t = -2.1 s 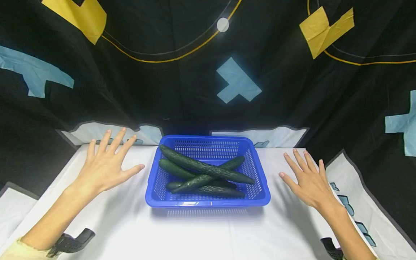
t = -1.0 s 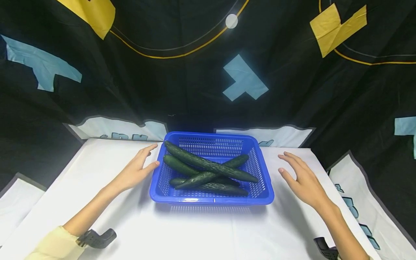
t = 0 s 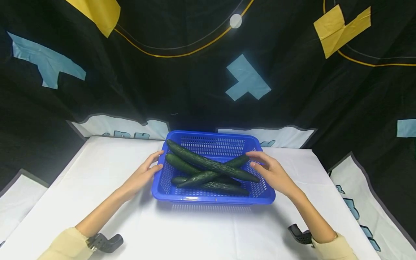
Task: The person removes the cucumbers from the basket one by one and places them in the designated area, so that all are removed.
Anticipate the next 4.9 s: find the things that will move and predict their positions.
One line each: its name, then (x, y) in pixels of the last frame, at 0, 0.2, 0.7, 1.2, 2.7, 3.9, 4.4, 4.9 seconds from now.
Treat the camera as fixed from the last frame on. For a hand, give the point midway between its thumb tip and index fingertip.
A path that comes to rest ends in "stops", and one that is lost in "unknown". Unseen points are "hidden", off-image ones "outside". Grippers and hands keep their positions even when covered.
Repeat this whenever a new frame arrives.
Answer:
dark green cucumber: (212, 165) (212, 165) (212, 165) (212, 165) (225, 152) (279, 152) (292, 168) (290, 179)
right hand: (243, 159) (236, 158) (222, 162) (213, 163) (221, 151) (272, 149) (283, 162) (281, 171)

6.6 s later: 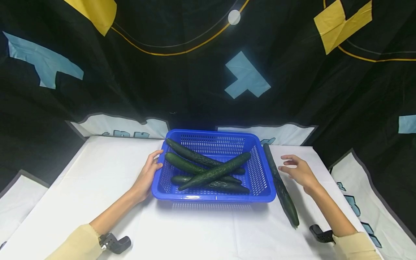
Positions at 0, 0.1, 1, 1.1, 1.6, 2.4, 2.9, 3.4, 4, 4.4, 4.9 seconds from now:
dark green cucumber: (216, 172) (216, 172) (216, 172) (216, 172) (216, 172) (215, 173) (213, 171) (215, 155) (233, 138) (258, 137) (294, 153)
right hand: (274, 162) (272, 156) (222, 136) (218, 139) (207, 155) (210, 173) (207, 170) (206, 154) (225, 136) (249, 134) (281, 145)

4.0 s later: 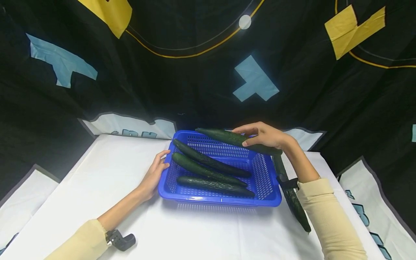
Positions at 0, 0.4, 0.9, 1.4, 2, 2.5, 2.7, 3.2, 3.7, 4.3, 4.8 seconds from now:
dark green cucumber: (240, 141) (265, 141) (301, 157) (311, 180) (309, 190) (304, 190) (302, 188) (298, 187) stops
right hand: (232, 138) (255, 137) (288, 149) (298, 168) (296, 176) (292, 176) (291, 175) (291, 170) (277, 146) (230, 132) (214, 142)

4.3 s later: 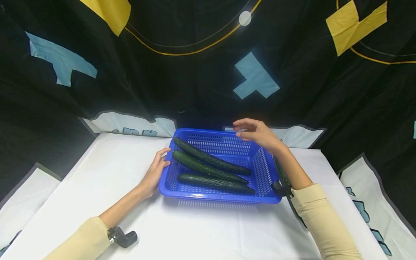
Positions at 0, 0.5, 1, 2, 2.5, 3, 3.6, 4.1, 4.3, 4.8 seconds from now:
dark green cucumber: (211, 160) (211, 160) (211, 160) (212, 159) (213, 151) (227, 137) (257, 126) (289, 139) (301, 149) (316, 177)
right hand: (230, 130) (214, 140) (205, 150) (204, 155) (206, 147) (219, 132) (250, 120) (282, 132) (292, 140) (303, 167)

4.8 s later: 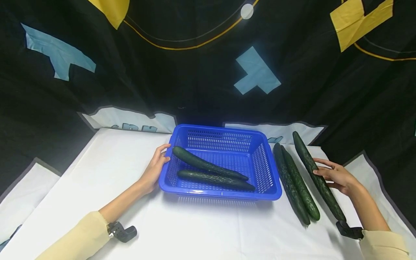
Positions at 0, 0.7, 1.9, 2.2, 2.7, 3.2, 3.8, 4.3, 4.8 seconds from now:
dark green cucumber: (317, 176) (315, 185) (311, 186) stops
right hand: (303, 165) (304, 174) (295, 152) (276, 138) (242, 129) (217, 134) (204, 156) (199, 163) (200, 164)

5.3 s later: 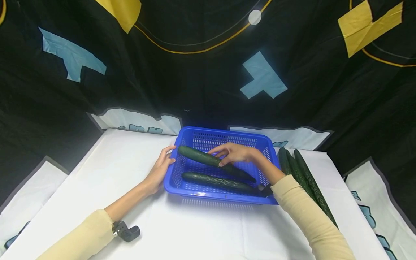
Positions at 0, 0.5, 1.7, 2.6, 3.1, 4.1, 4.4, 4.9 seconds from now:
dark green cucumber: (217, 162) (225, 146) (309, 150) (334, 187) (329, 188) (325, 189) stops
right hand: (208, 159) (218, 141) (300, 141) (321, 176) (318, 177) (316, 177) (315, 178) (314, 167)

